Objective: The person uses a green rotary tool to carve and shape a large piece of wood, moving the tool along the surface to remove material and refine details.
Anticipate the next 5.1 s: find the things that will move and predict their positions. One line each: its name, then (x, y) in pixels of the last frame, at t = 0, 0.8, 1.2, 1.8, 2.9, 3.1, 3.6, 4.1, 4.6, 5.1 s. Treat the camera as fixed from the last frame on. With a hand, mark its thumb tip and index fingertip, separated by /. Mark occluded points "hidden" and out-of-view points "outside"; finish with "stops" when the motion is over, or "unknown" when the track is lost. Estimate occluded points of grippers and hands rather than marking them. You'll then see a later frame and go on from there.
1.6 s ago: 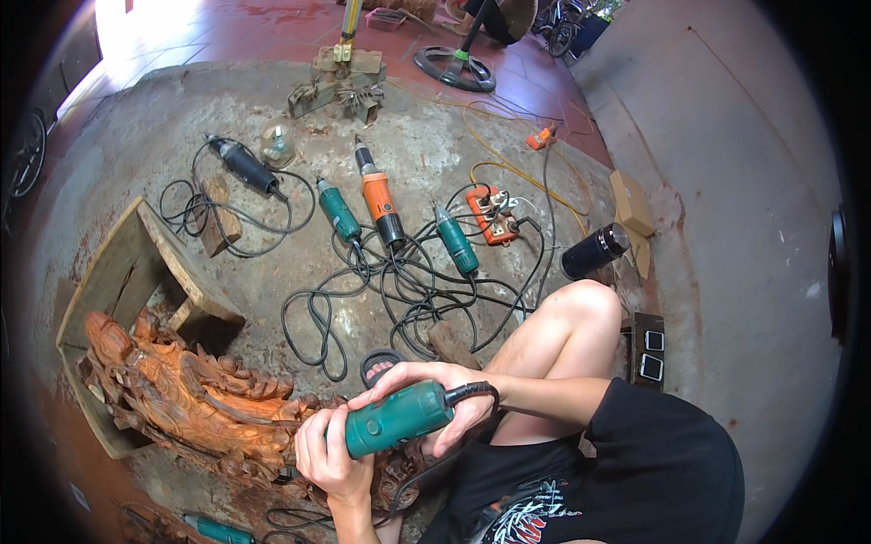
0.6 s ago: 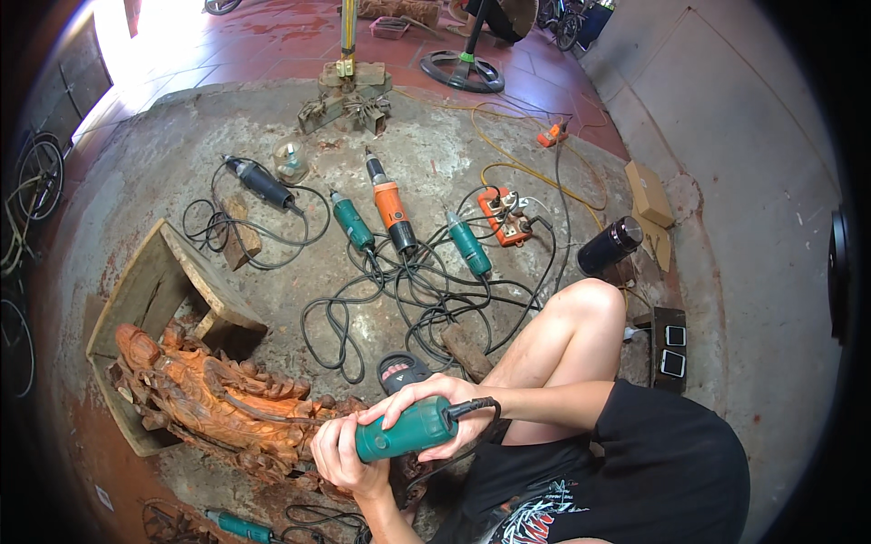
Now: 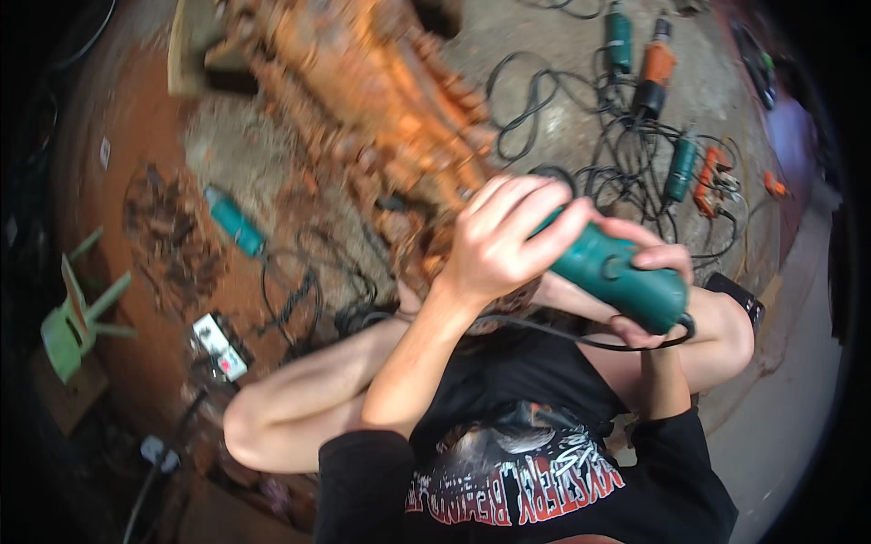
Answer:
green rotary tool: (585, 258) (577, 232) (582, 240) (583, 239) (586, 241) (581, 239) (565, 302) (522, 294) stops
left hand: (558, 231)/(577, 204) (555, 208)/(563, 183) (560, 213)/(569, 186) (563, 214)/(571, 187) (568, 209)/(575, 189) (563, 211)/(572, 188) (558, 268)/(573, 249) (531, 270)/(539, 241) stops
right hand: (608, 329)/(630, 255) (611, 313)/(637, 221) (611, 319)/(640, 228) (615, 314)/(642, 226) (603, 320)/(645, 236) (599, 318)/(642, 235) (611, 402)/(588, 288) (561, 379)/(599, 344) (563, 369)/(606, 322) (561, 371)/(607, 317)

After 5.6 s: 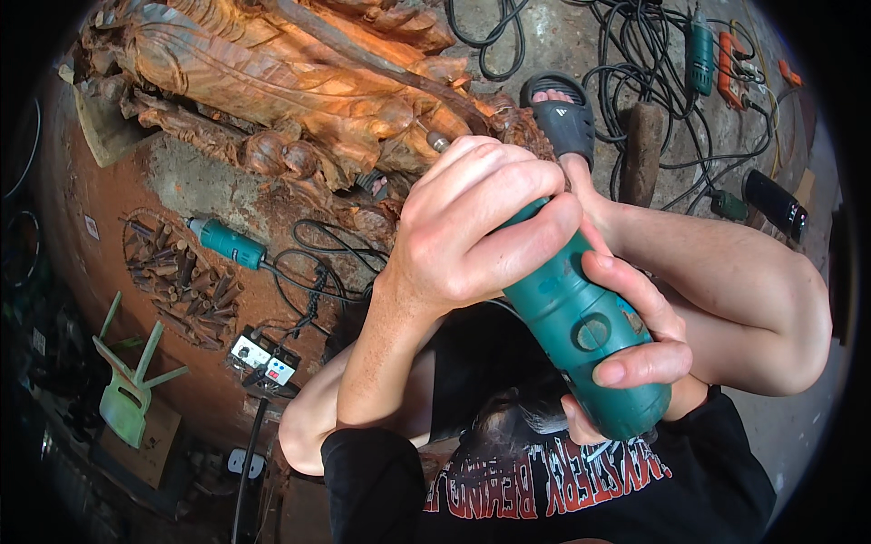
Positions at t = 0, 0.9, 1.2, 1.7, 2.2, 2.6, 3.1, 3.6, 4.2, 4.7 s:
right hand: (617, 383)/(681, 308) (619, 393)/(691, 295) (625, 397)/(698, 293) (628, 394)/(702, 277) (630, 396)/(705, 268) (636, 393)/(708, 252) (638, 397)/(709, 246) (627, 396)/(675, 238) (617, 369)/(587, 246) (623, 355)/(562, 250)

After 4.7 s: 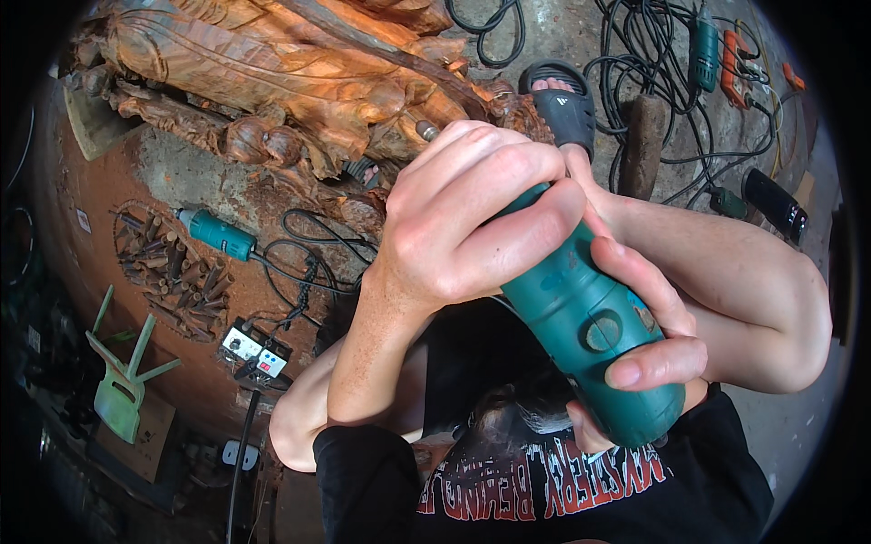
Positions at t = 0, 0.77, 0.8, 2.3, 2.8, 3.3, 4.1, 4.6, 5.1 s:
green rotary tool: (559, 280) (555, 286) (555, 285) (596, 278) (626, 181) (613, 166) (619, 178) (626, 186) (628, 185)
left hand: (557, 227)/(558, 188) (561, 226)/(567, 192) (559, 226)/(568, 194) (581, 207)/(602, 191) (583, 123)/(587, 97) (572, 119)/(574, 88) (579, 132)/(584, 100) (586, 134)/(596, 105) (591, 131)/(597, 107)
right hand: (623, 356)/(564, 247) (627, 404)/(701, 243) (627, 405)/(703, 244) (646, 417)/(724, 307) (707, 333)/(730, 184) (709, 334)/(719, 165) (700, 309)/(718, 191) (695, 322)/(719, 202) (690, 333)/(725, 210)

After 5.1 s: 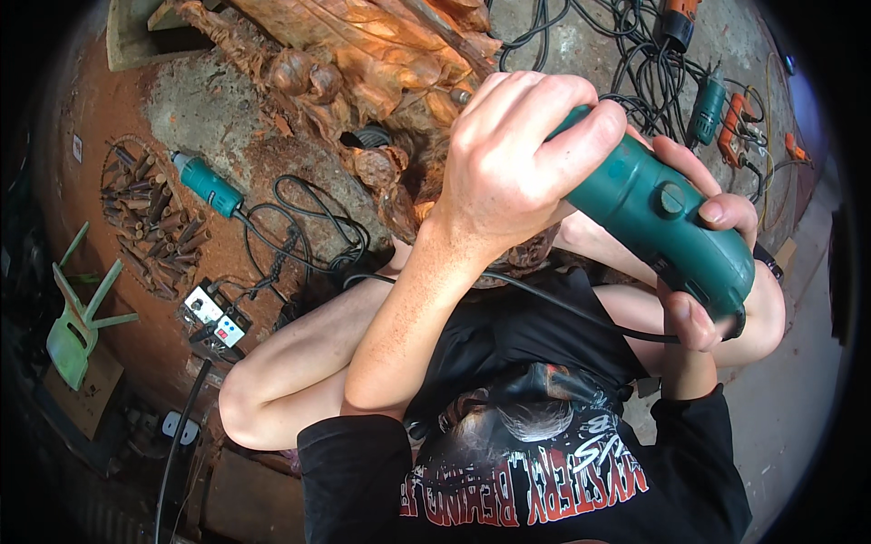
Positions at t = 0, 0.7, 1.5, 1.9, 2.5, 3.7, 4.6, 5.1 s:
green rotary tool: (622, 184) (627, 187) (626, 190) (626, 192) (586, 263) (562, 242) stops
left hand: (595, 139)/(605, 115) (606, 143)/(611, 118) (607, 142)/(616, 120) (607, 144)/(615, 121) (570, 217)/(599, 201) (556, 207)/(580, 181) (554, 207)/(574, 179) (554, 204)/(572, 175)
right hand: (668, 324)/(705, 210) (667, 333)/(710, 215) (662, 337)/(709, 222) (663, 345)/(709, 222) (560, 372)/(652, 294) (539, 341)/(597, 294) (548, 343)/(597, 294) (553, 338)/(603, 291)

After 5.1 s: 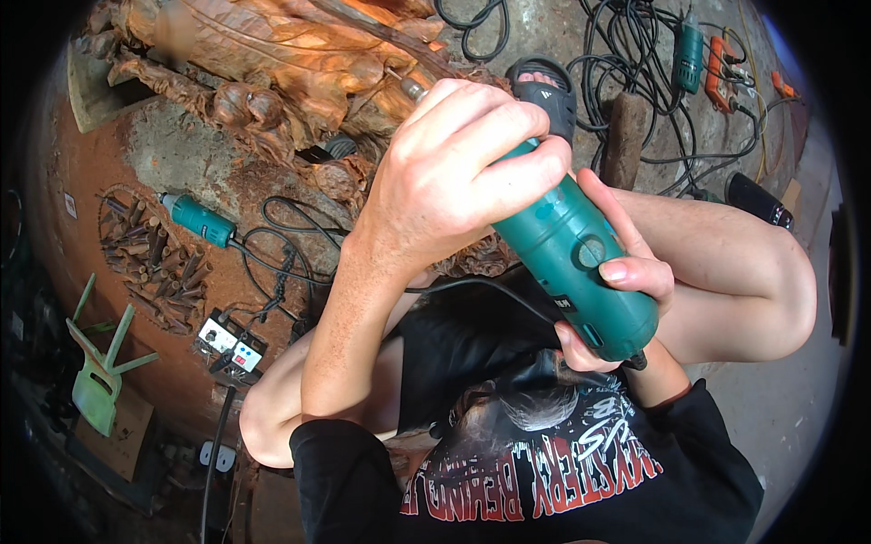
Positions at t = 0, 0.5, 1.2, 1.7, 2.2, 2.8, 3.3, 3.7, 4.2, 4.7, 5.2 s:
right hand: (551, 328)/(597, 272) (552, 335)/(595, 274) (562, 330)/(608, 256) (563, 332)/(602, 260) (558, 340)/(610, 260) (560, 336)/(614, 255) (560, 335)/(613, 256) (556, 324)/(604, 260) stops

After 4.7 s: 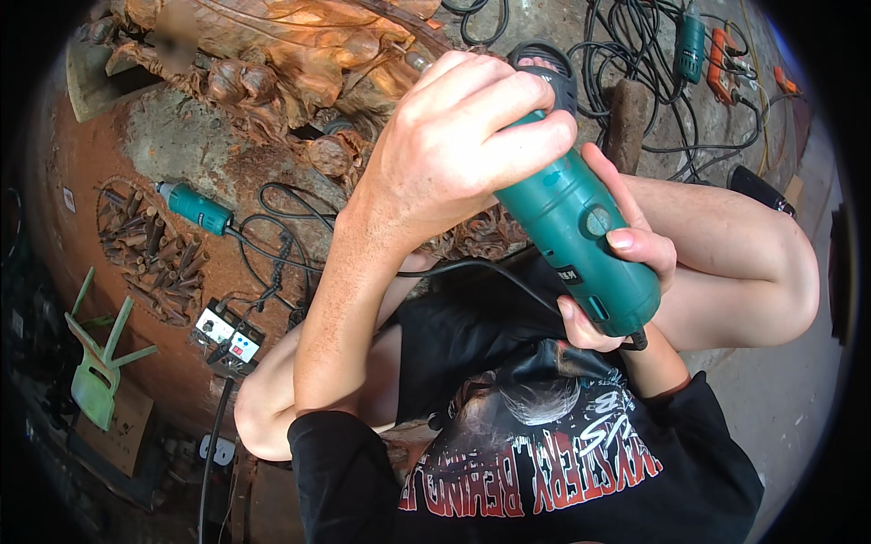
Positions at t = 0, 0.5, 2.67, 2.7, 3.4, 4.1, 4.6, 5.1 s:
green rotary tool: (551, 201) (551, 198) (540, 195) (540, 194) (548, 198) (539, 187) (546, 194) (550, 195)

